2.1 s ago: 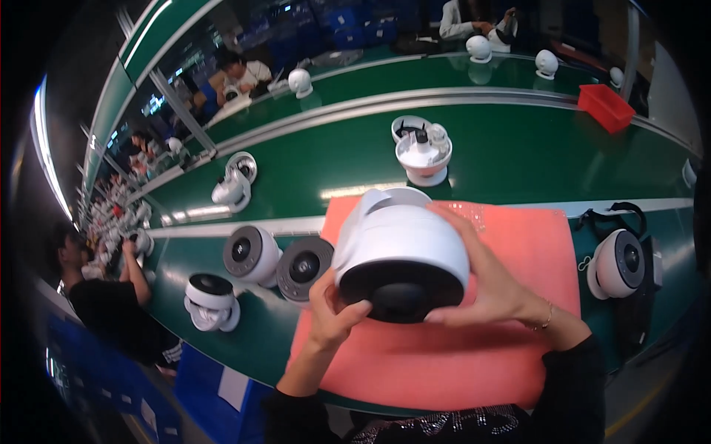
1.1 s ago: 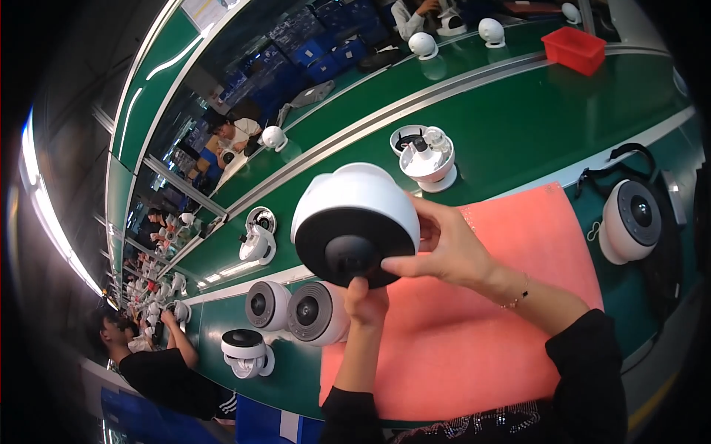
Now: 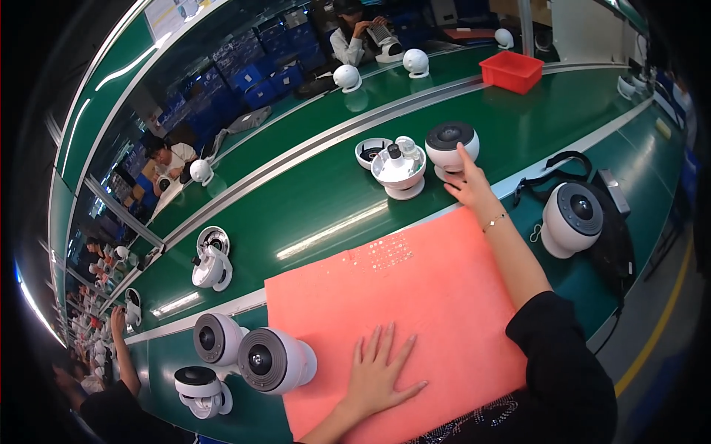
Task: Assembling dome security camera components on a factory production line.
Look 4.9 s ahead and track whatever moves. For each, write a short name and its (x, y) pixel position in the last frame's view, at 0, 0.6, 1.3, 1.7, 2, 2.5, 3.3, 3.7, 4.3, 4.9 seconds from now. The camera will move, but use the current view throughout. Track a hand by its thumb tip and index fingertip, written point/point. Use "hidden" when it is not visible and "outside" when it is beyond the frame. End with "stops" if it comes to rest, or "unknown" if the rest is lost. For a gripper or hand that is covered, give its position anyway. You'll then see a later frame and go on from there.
assembled white dome camera: (452, 148) (507, 154) stops
white camera body with lens and stand: (399, 169) (389, 183) (434, 288) (408, 299) stops
white camera cover with black face: (371, 152) (333, 191) (396, 381) (379, 384) (377, 385) (381, 385) (409, 377) (416, 372) (415, 369) (417, 359)
left hand: (424, 383)/(413, 337) (316, 338)/(351, 320) (363, 355)/(391, 342) (358, 355)/(391, 349) (350, 362)/(387, 351) (348, 367)/(380, 346) (400, 392)/(389, 358) (399, 392)/(394, 354) (399, 391)/(394, 357) (406, 390)/(382, 354)
right hand: (455, 147)/(460, 162) (416, 180)/(408, 172) (456, 268)/(440, 257) (407, 429)/(381, 427) (400, 433)/(371, 417) (398, 420)/(376, 399) (458, 392)/(430, 345) (455, 385)/(436, 349) (453, 384)/(437, 345) (452, 374)/(432, 318)

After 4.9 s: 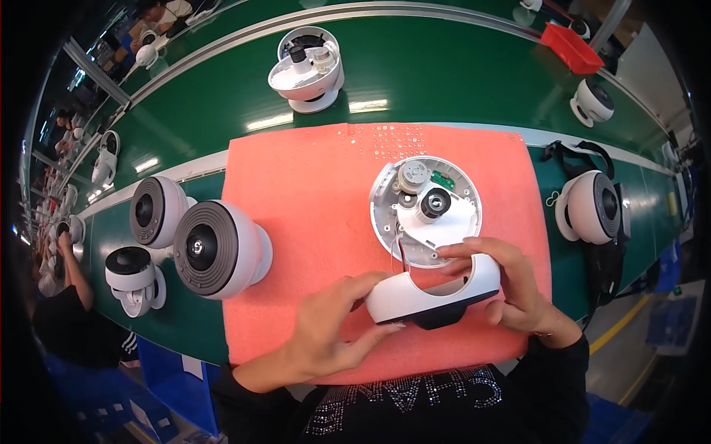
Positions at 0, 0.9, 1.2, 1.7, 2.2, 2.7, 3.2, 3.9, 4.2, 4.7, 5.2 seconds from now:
white camera cover with black face: (434, 295) (424, 291) (432, 313) (447, 309) (455, 307) (454, 304) (454, 299) (462, 287) (463, 282) (425, 203) (373, 185)
open white camera with wired cover: (306, 72) (306, 72) (306, 72) (306, 72) (306, 72) (306, 72) (306, 72) (306, 72) (306, 72) (306, 72) (497, 66)
left hand: (396, 327)/(385, 275) (391, 321)/(374, 281) (386, 321)/(378, 301) (401, 315)/(397, 294) (411, 335)/(413, 291) (411, 335)/(418, 291) (414, 324)/(415, 290) (432, 315)/(424, 266) (432, 311)/(416, 253) (374, 219)/(374, 192) (312, 197)/(345, 199)
right hand: (463, 324)/(464, 246) (461, 320)/(466, 261) (462, 325)/(472, 282) (453, 320)/(492, 257) (463, 319)/(482, 269) (472, 328)/(481, 277) (470, 321)/(480, 270) (475, 307)/(491, 253) (482, 297)/(492, 232) (491, 206)/(474, 146) (505, 75)/(501, 75)

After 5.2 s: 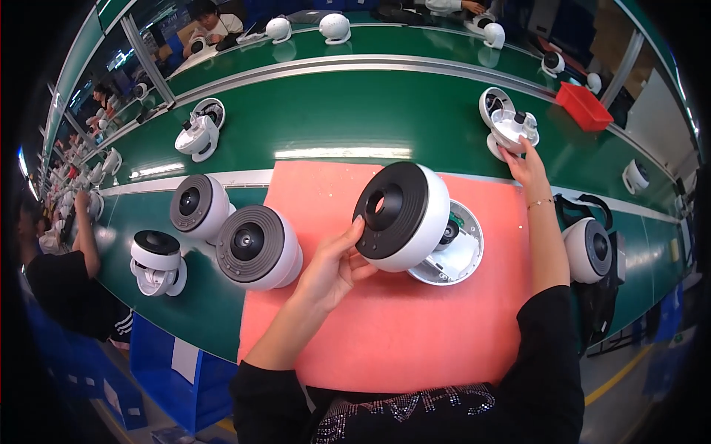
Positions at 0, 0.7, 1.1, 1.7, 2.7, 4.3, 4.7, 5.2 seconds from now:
white camera cover with black face: (400, 216) (449, 310) (403, 288) (418, 295) (427, 322) (434, 282) (430, 271) (434, 248)
open white camera with wired cover: (512, 128) (532, 210) stops
left hand: (351, 218)/(376, 225) (420, 336)/(415, 286) (362, 301)/(364, 253) (379, 317)/(371, 263) (383, 338)/(391, 300) (399, 315)/(389, 261) (400, 301)/(387, 254) (425, 282)/(405, 247)
right hand: (519, 137)/(516, 136) (546, 239)/(540, 224) (458, 263)/(454, 240) (446, 336)/(453, 271) (461, 346)/(456, 295) (427, 344)/(489, 242) (423, 329)/(488, 224) (448, 295)/(461, 213)

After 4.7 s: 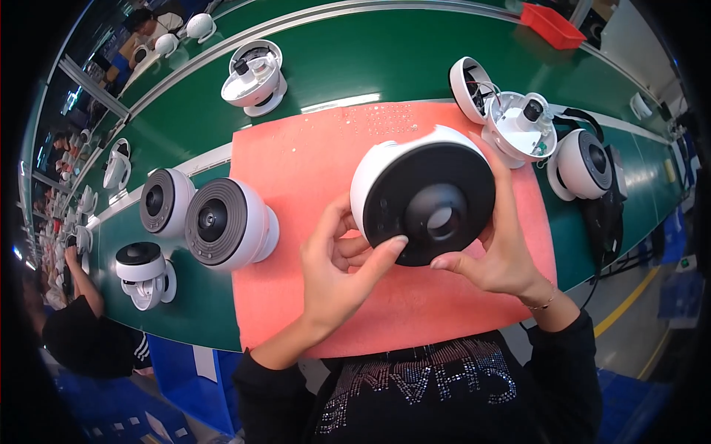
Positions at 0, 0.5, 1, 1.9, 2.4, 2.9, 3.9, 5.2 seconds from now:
white camera body with lens and stand: (416, 155) (416, 155) (416, 155) (416, 155) (416, 155) (368, 155) (392, 146) (331, 47)
white camera cover with black face: (423, 200) (421, 174) (431, 187) (433, 221) (413, 181) (411, 183) (420, 184) (307, 34)
left hand: (398, 241)/(372, 192) (420, 211)/(390, 182) (423, 243)/(389, 192) (409, 274)/(389, 227) (390, 245)/(359, 231) (395, 225)/(351, 232) (410, 229)/(376, 167) (280, 59)/(298, 57)
right hand: (431, 268)/(477, 138) (450, 222)/(443, 133) (443, 255)/(486, 124) (471, 290)/(492, 180) (449, 172)/(459, 172) (448, 156)/(466, 166) (426, 189)/(419, 141) (332, 33)/(340, 42)

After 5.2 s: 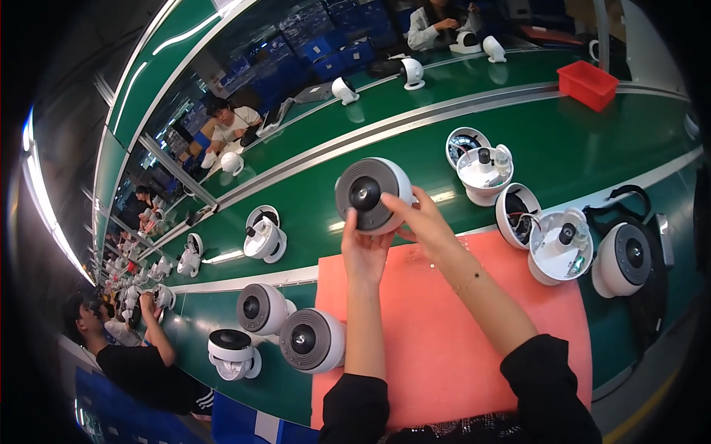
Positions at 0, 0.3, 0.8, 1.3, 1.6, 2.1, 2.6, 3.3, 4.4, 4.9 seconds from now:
white camera body with lens and stand: (389, 205) (380, 217) (560, 182) stops
white camera cover with black face: (368, 194) (374, 196) (564, 168) stops
white camera body with lens and stand: (485, 173) (485, 173) (465, 151) (467, 307) (481, 323) (467, 338) (467, 338) (445, 312) (472, 329) (472, 329)
white camera cover with black face: (467, 144) (467, 144) (430, 132) (394, 369) (392, 390) (428, 398) (467, 338) (467, 328) (466, 378) (468, 388)
left hand: (349, 213)/(365, 203) (372, 208)/(363, 210) (366, 268)/(375, 256) (352, 353)/(404, 338) (365, 402)/(394, 343) (413, 425)/(404, 356) (461, 366)/(448, 330) (452, 354)/(425, 351) (451, 406)/(446, 378) (443, 417)/(447, 382)
right hand: (387, 194)/(399, 186) (464, 180)/(460, 191) (465, 164)/(480, 161) (501, 310)/(488, 302) (510, 339)/(525, 292) (461, 427)/(434, 386) (510, 338)/(506, 303) (503, 299)/(525, 305) (509, 397)/(507, 349) (504, 410)/(508, 367)

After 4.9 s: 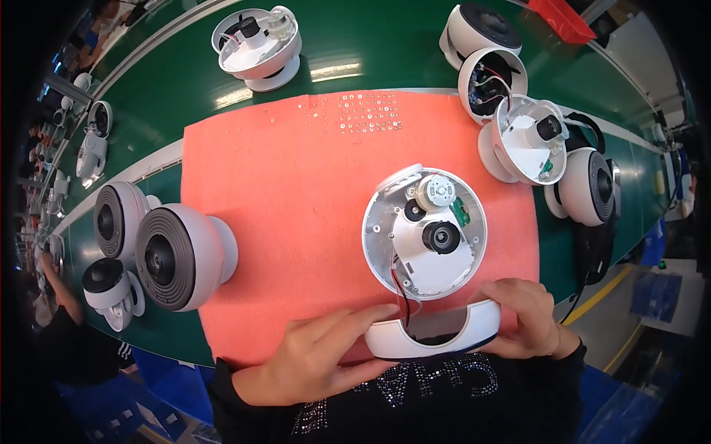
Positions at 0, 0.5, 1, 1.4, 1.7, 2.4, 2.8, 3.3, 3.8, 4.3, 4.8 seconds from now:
white camera body with lens and stand: (424, 233) (424, 233) (424, 233) (424, 233) (424, 233) (424, 233) (398, 182) (390, 193) (389, 192) (397, 192) outside
white camera cover with black face: (433, 333) (435, 332) (425, 305) (422, 286) (421, 285) (446, 253) (429, 235) (435, 235) (434, 233) (432, 262) (198, 100)
left hand: (387, 357)/(389, 312) (396, 356)/(395, 313) (380, 337)/(372, 293) (390, 336)/(365, 276) (390, 334)/(371, 273) (414, 292)/(379, 262) (384, 258)/(348, 249) (397, 255)/(347, 248) (376, 252)/(333, 242) (396, 288)/(342, 159) (176, 123)/(219, 36)
right hand: (469, 348)/(480, 296) (462, 358)/(472, 296) (470, 330)/(469, 255) (468, 313)/(468, 230) (449, 338)/(471, 235) (474, 311)/(484, 194) (460, 178)/(477, 197) (461, 204)/(477, 184) (465, 232)/(460, 158) (417, 276)/(440, 148) (246, 179)/outside

